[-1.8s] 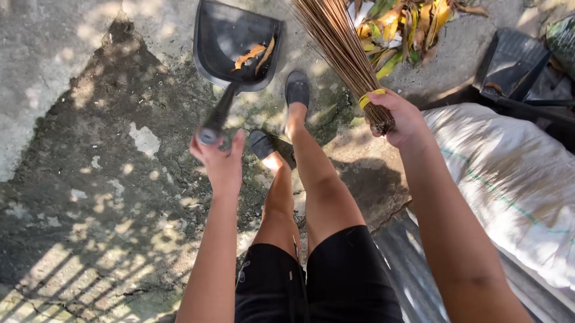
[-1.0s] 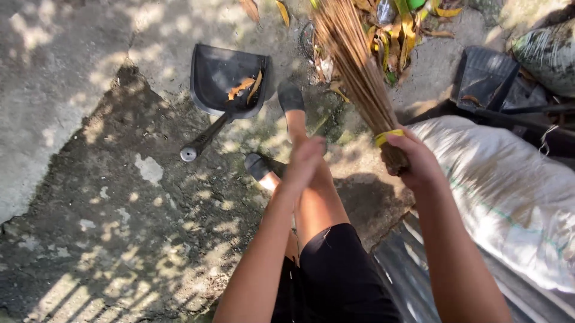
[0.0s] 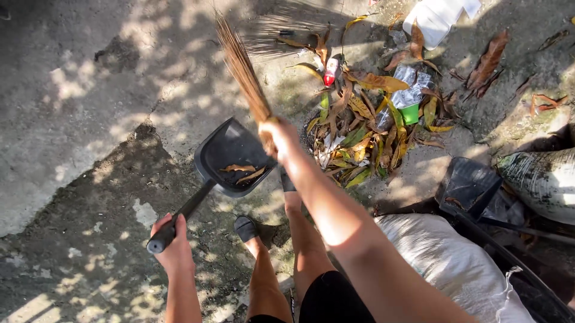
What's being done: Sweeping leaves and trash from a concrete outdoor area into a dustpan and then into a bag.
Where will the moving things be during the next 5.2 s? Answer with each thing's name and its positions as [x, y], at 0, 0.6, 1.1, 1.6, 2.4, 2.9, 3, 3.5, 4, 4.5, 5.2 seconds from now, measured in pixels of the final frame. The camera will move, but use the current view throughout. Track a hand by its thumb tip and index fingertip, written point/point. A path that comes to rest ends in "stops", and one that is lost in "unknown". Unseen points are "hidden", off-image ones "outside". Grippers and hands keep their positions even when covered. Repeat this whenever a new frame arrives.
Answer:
black long-handled dustpan: [230, 165] [273, 125] [288, 126] [278, 130] [273, 124] [267, 126] [267, 126] [288, 132] [326, 152] [330, 169] [334, 230]
stick broom with yellow band: [249, 85] [440, 188] [366, 203] [325, 203] [329, 199] [339, 127] [322, 145] [359, 235] outside outside outside
small red and pink bottle: [331, 72] [331, 72] [331, 72] [331, 72] [331, 72] [363, 92] [357, 104] [367, 128] stops
pile of dry leaves and scraps: [368, 121] [371, 127] [369, 130] [373, 115] [352, 107] [337, 103] [338, 104] [354, 119] [360, 145] [373, 169] [369, 235]
left hand: [180, 217]/[173, 216] [242, 152]/[235, 141] [268, 141]/[264, 128] [266, 140]/[263, 127] [249, 148]/[242, 140] [245, 149]/[234, 143] [239, 142]/[229, 139] [222, 150]/[218, 140] [267, 146]/[262, 142] [291, 174]/[279, 173] [297, 280]/[284, 264]
right hand: [262, 127]/[266, 125] [461, 260]/[454, 249] [340, 226]/[337, 232] [301, 242]/[304, 236] [303, 235]/[314, 228] [314, 169]/[325, 158] [295, 188]/[305, 179] [336, 280]/[354, 260] outside outside outside/[379, 316]

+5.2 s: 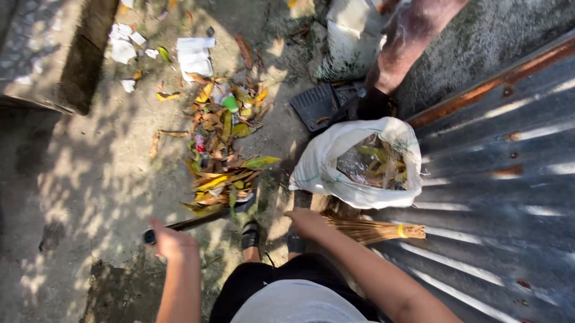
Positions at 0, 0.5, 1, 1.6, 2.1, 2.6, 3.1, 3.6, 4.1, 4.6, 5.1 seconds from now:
black long-handled dustpan: [225, 205] [250, 191] [251, 179] [250, 169] [382, 204] [418, 247] [414, 224] [412, 196] [400, 180] [412, 178] [429, 193]
white woven sack with green stripe: [359, 163] [359, 163] [359, 163] [359, 163] [359, 163] [341, 164] [338, 163] [337, 165] [339, 162] [341, 160] [341, 167]
pile of dry leaves and scraps: [220, 179] [236, 168] [233, 158] [238, 125] [361, 163] [355, 234] [347, 214] [351, 191] [352, 187] [352, 188] [358, 181]
left hand: [152, 218]/[151, 224] [232, 191]/[227, 204] [288, 194]/[277, 184] [304, 271]/[311, 237] [272, 220]/[270, 217] [318, 166]/[320, 159] [296, 172]/[296, 163] [292, 192]/[305, 177] [335, 186]/[340, 151] [334, 190]/[340, 158] [331, 183]/[341, 153]
right hand: [294, 231]/[285, 215] [222, 214]/[232, 187] [281, 186]/[281, 180] [335, 188]/[344, 179] [565, 280]/[574, 276] [541, 310]/[549, 302] [486, 225]/[489, 217] [473, 176]/[479, 176] [388, 162]/[399, 149] [357, 151]/[366, 138] [426, 132]/[435, 116]

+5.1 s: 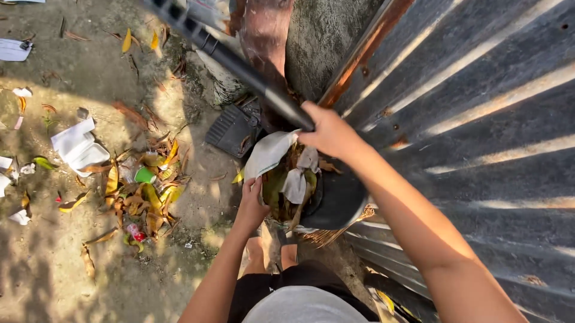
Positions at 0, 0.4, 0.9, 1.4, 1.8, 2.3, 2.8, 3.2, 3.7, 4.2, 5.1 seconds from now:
black long-handled dustpan: [334, 190] [334, 183] [327, 171] [308, 194] [290, 192] [324, 186] [290, 175] [280, 172] [318, 162] [312, 197] [176, 318]
white woven sack with green stripe: [280, 170] [272, 168] [273, 174] [273, 174] [267, 172] [271, 168] [256, 199] [252, 205] [281, 187] [273, 164] [329, 164]
pile of dry leaves and scraps: [292, 187] hidden hidden hidden hidden [286, 164] stops
left hand: [267, 209]/[259, 178] [270, 214]/[266, 181] [242, 229]/[250, 208] [282, 223]/[271, 186] [266, 203]/[253, 176] [283, 168]/[282, 164] [269, 143]/[267, 142] [269, 141]/[270, 137] [271, 142]/[279, 123] [266, 215]/[251, 203] outside
right hand: [300, 137]/[299, 117] [310, 103]/[313, 88] [304, 69]/[304, 47] [278, 136]/[280, 119] [259, 161]/[262, 142] [303, 122]/[309, 102] [280, 133]/[281, 114] [263, 141]/[263, 125] [283, 104]/[288, 86] [251, 68]/[269, 41] outside

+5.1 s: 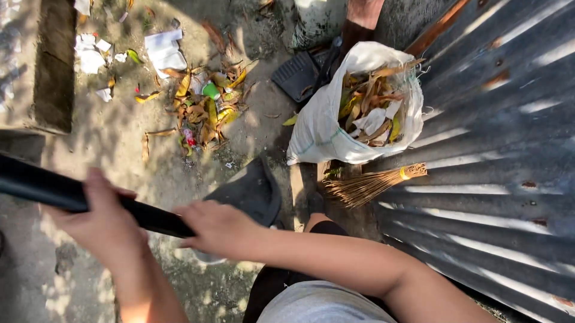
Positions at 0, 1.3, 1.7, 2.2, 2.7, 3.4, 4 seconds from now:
black long-handled dustpan: [241, 199] [235, 206] [207, 221] [192, 211] [184, 212] [189, 210] [210, 191]
stick broom with yellow band: [373, 183] [370, 219] [254, 187] [290, 208] [263, 198] [249, 165] [234, 130]
small green plastic cup: [210, 91] [210, 91] [210, 91] [210, 91] [210, 91] [210, 91] [191, 85]
left hand: [89, 171]/[52, 172] [155, 239]/[153, 245] [150, 257]/[145, 260] [147, 259]/[139, 261] [143, 270]/[135, 271] [146, 272]/[137, 273] [172, 260]/[163, 263]
right hand: [183, 247]/[177, 208] [367, 234]/[371, 243] [263, 212]/[262, 216] [296, 220]/[292, 224] [273, 219]/[272, 225] [259, 176]/[257, 184] [265, 162]/[264, 168]

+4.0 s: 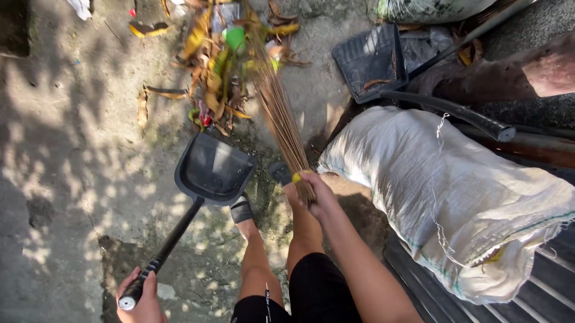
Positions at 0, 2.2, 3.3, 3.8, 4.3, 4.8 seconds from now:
black long-handled dustpan: [214, 174] hidden hidden hidden hidden [25, 169]
stick broom with yellow band: [280, 121] [228, 176] [186, 103] [155, 115] [102, 130] [43, 126]
small green plastic cup: [234, 38] [162, 29] [162, 29] [162, 29] hidden hidden
small red and pink bottle: [205, 115] [205, 115] [205, 115] [205, 115] [205, 115] outside
right hand: [305, 171]/[300, 177] [267, 187]/[273, 180] [211, 138]/[220, 123] [190, 127]/[195, 121] [149, 135]/[157, 132] [89, 132]/[96, 130]

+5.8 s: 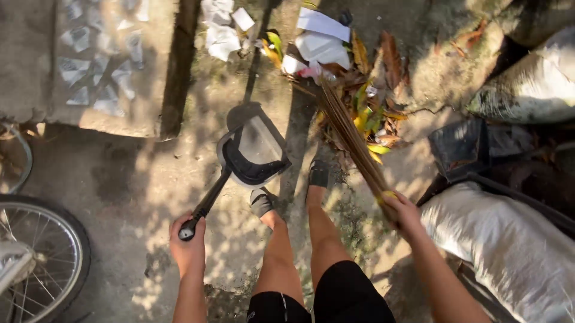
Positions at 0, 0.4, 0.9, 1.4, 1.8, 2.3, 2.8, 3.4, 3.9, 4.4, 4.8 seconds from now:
black long-handled dustpan: [252, 154] [302, 130] [326, 127] [314, 129] [300, 132] [290, 129] [280, 128] [278, 131] [284, 149] [297, 175] [312, 183]
stick broom with yellow band: [355, 144] [429, 217] [347, 165] [426, 133] [320, 150] [372, 88] [325, 122] [346, 132] [333, 176] [383, 239] [406, 270]
small green plastic cup: hidden hidden [365, 108] [268, 108] [268, 108] [268, 108] [268, 108] [268, 108] [263, 128] [262, 150] [269, 139]
small red and pink bottle: [310, 71] [310, 71] [310, 71] [310, 71] [293, 63] [287, 57] [287, 57] [287, 57] hidden hidden hidden
white foam food container: [322, 48] [322, 48] [322, 48] [322, 48] [319, 52] [315, 37] [297, 61] [298, 79] [306, 89] [335, 86] [355, 84]
left hand: [202, 221]/[192, 218] [253, 156]/[245, 151] [292, 150]/[282, 145] [282, 148]/[270, 147] [283, 149]/[273, 147] [265, 155]/[254, 158] [272, 151]/[260, 152] [266, 154]/[256, 153] [237, 194]/[228, 190] [237, 210]/[228, 203] [240, 212]/[231, 203]
right hand: [384, 199]/[384, 193] [431, 240]/[424, 243] [348, 208]/[344, 206] [416, 169]/[421, 165] [325, 201]/[330, 191] [390, 129]/[394, 118] [342, 159]/[343, 150] [353, 164]/[355, 160] [348, 235]/[355, 213] [403, 314]/[414, 281] outside/[435, 311]

